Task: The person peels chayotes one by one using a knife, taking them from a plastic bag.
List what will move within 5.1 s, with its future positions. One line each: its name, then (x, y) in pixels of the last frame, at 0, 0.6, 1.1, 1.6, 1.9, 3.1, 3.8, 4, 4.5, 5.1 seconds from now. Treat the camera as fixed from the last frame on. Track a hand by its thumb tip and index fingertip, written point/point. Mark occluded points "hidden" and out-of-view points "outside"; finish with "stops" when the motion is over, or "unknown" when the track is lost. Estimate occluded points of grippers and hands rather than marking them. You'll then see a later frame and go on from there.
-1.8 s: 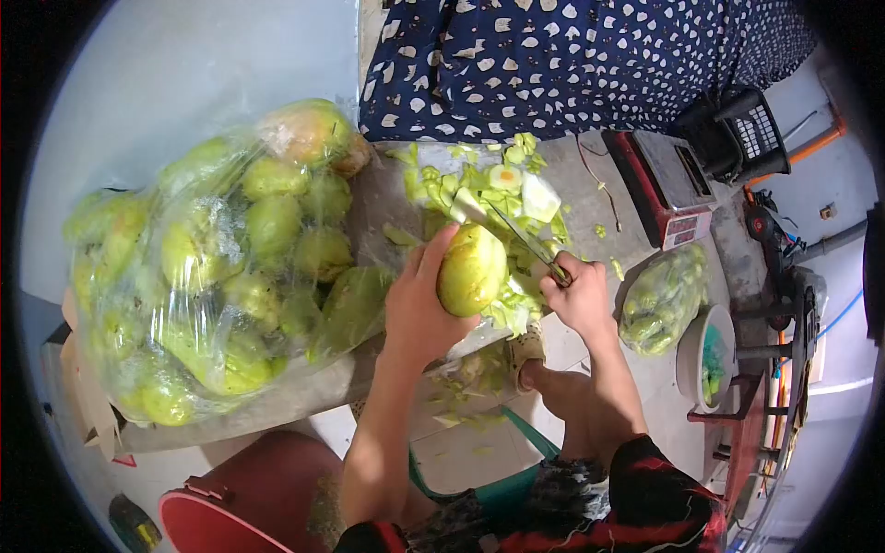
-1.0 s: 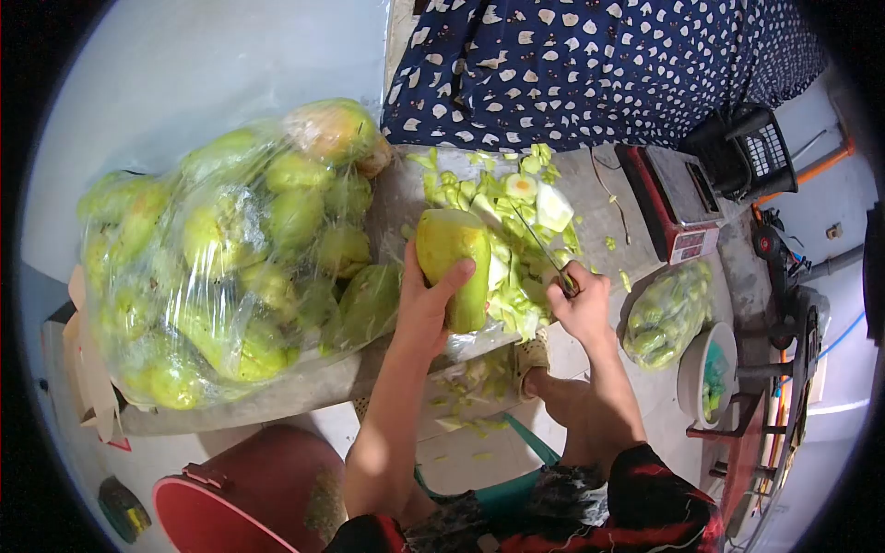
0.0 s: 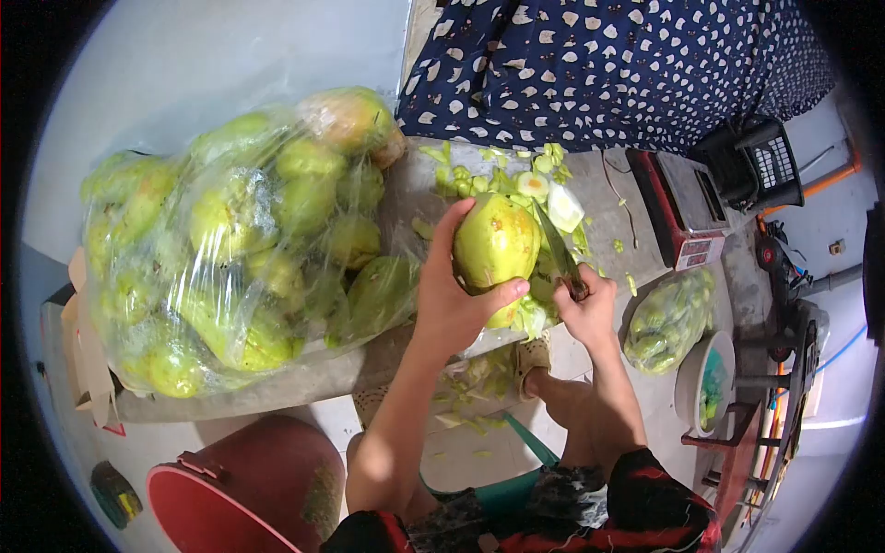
large green chayote: (496, 252) (490, 257) (479, 277) (471, 270) (468, 270) (474, 263) (484, 278) stops
cleaver knife with patterned blade: (559, 252) (551, 257) (551, 272) (496, 339) (488, 344) (512, 328) (527, 297) (528, 286) (528, 276) (539, 263)
left hand: (524, 285)/(469, 205) (520, 285)/(464, 226) (441, 252)/(479, 245) (448, 247)/(477, 247) (448, 251)/(468, 248) (465, 258)/(473, 237) (482, 270)/(482, 241) (482, 267)/(479, 239) (480, 269)/(481, 238) (471, 270)/(484, 248)
right hand: (561, 284)/(571, 290) (553, 287)/(566, 296) (561, 291)/(578, 300) (505, 393)/(541, 349) (501, 400)/(535, 350) (531, 380)/(555, 342) (542, 344)/(560, 322) (545, 327)/(561, 313) (538, 318)/(557, 304) (562, 284)/(570, 292)

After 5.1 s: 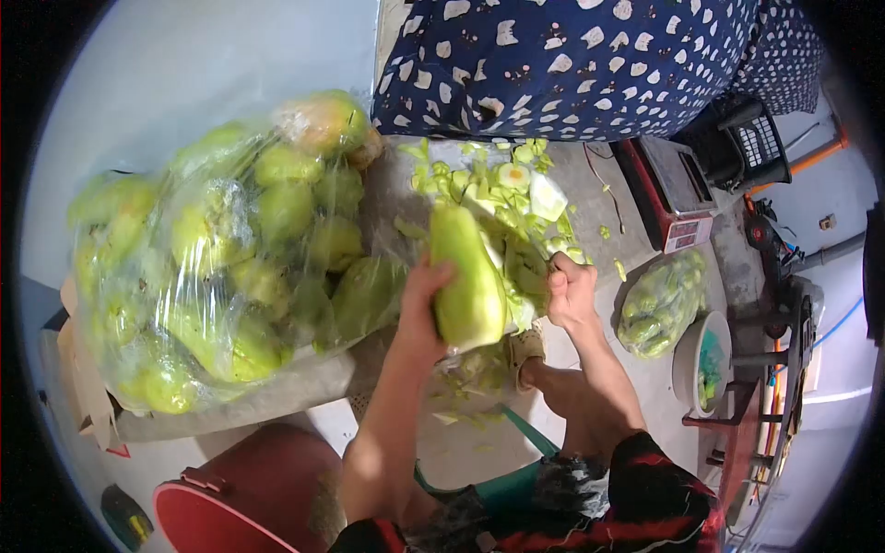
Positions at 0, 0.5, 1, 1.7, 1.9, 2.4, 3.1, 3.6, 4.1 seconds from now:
large green chayote: (466, 278) (463, 270) (454, 266) (450, 270) (441, 265) (416, 263) (421, 265) (439, 265) (442, 272)
cleaver knife with patterned blade: (523, 254) (499, 344) (496, 337) (492, 332) (486, 329) (466, 340) (493, 302) (506, 314) (514, 310)
left hand: (452, 266)/(465, 243) (440, 251)/(472, 243) (419, 252)/(460, 238) (412, 260)/(448, 238) (403, 257)/(447, 235) (374, 257)/(425, 232) (387, 262)/(417, 231) (417, 266)/(434, 235) (420, 270)/(443, 229)
right hand: (547, 274)/(557, 282) (523, 400)/(551, 350) (511, 393)/(545, 344) (507, 389)/(543, 344) (503, 384)/(537, 341) (489, 403)/(522, 345) (498, 363)/(531, 325) (520, 376)/(546, 330) (530, 363)/(550, 326)

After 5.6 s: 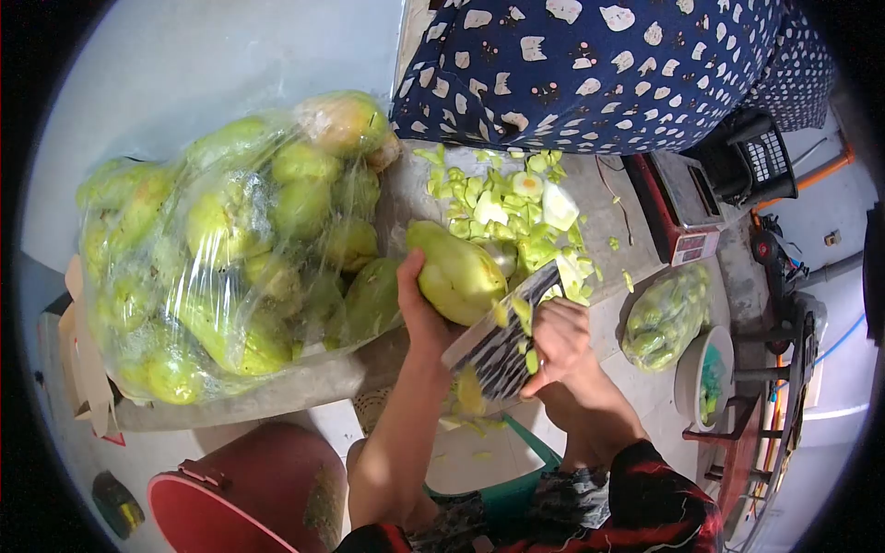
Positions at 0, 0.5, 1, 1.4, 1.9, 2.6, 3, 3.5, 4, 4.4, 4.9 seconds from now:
large green chayote: (458, 272) (454, 277) (456, 276) (448, 269) (446, 271) (476, 276) (479, 276) (487, 291) (469, 278) (463, 275) (461, 273)
cleaver knife with patterned blade: (503, 340) (489, 355) (503, 338) (513, 325) (517, 294) (528, 321) (527, 328) (529, 284) (543, 249) (506, 343) (519, 335)
left hand: (413, 252)/(461, 239) (408, 258)/(457, 239) (413, 262)/(452, 239) (413, 264)/(432, 235) (413, 265)/(439, 236) (460, 285)/(472, 231) (463, 287)/(476, 229) (464, 294)/(484, 235) (414, 263)/(464, 240) (416, 263)/(463, 241) (412, 264)/(457, 234)
right hand: (517, 398)/(549, 342) (507, 416)/(535, 349) unknown

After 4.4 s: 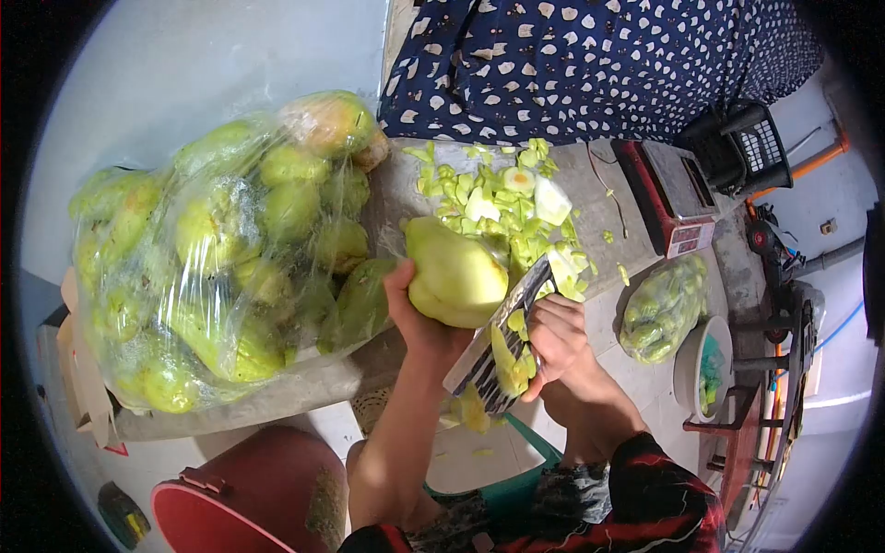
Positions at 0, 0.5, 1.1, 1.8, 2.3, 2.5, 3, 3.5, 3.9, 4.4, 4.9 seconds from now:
large green chayote: (454, 274) (451, 272) (431, 272) (456, 280) (453, 282) (459, 288) (485, 297) (444, 268) (444, 263) (447, 265) (436, 266)
cleaver knife with patterned blade: (499, 341) (513, 333) (513, 308) (509, 295) (518, 334) (512, 294) (532, 247) (540, 234) (493, 333) (513, 310) (504, 301)
left hand: (405, 263)/(453, 239) (401, 264)/(446, 232) (375, 260)/(435, 222) (416, 273)/(469, 238) (413, 279)/(469, 238) (414, 282)/(468, 243) (442, 290)/(492, 251) (392, 253)/(438, 222) (397, 257)/(440, 229) (396, 257)/(445, 222) (389, 259)/(441, 219)
right hand: (517, 404)/(543, 339) (540, 395)/(555, 336) (535, 360)/(552, 322) (538, 343)/(549, 318) (554, 383)/(551, 341) (538, 344)/(547, 320) (550, 293)/(553, 291) (570, 256)/(546, 289) (515, 394)/(534, 333) (541, 368)/(553, 325) (530, 356)/(548, 320)

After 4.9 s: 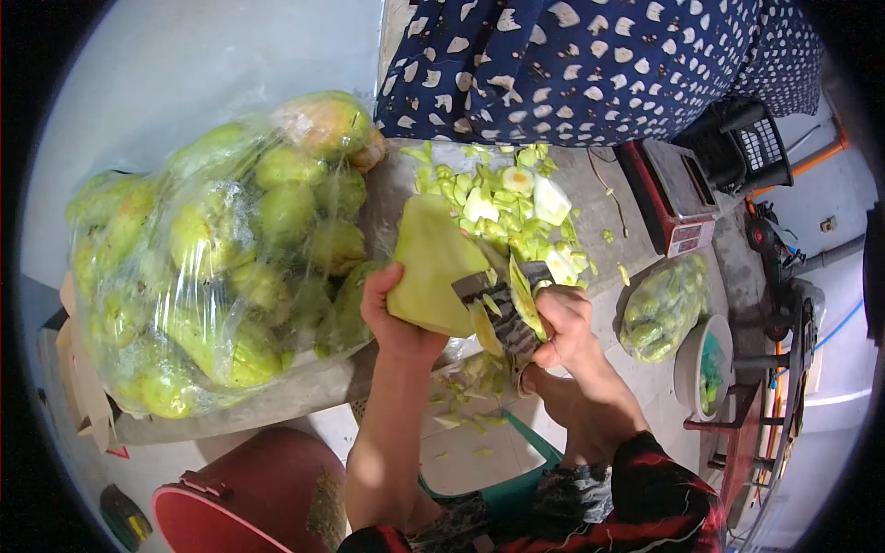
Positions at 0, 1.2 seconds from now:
large green chayote: (434, 270) (449, 284)
cleaver knife with patterned blade: (503, 304) (514, 271)
right hand: (529, 360)/(548, 323) (539, 321)/(553, 306)

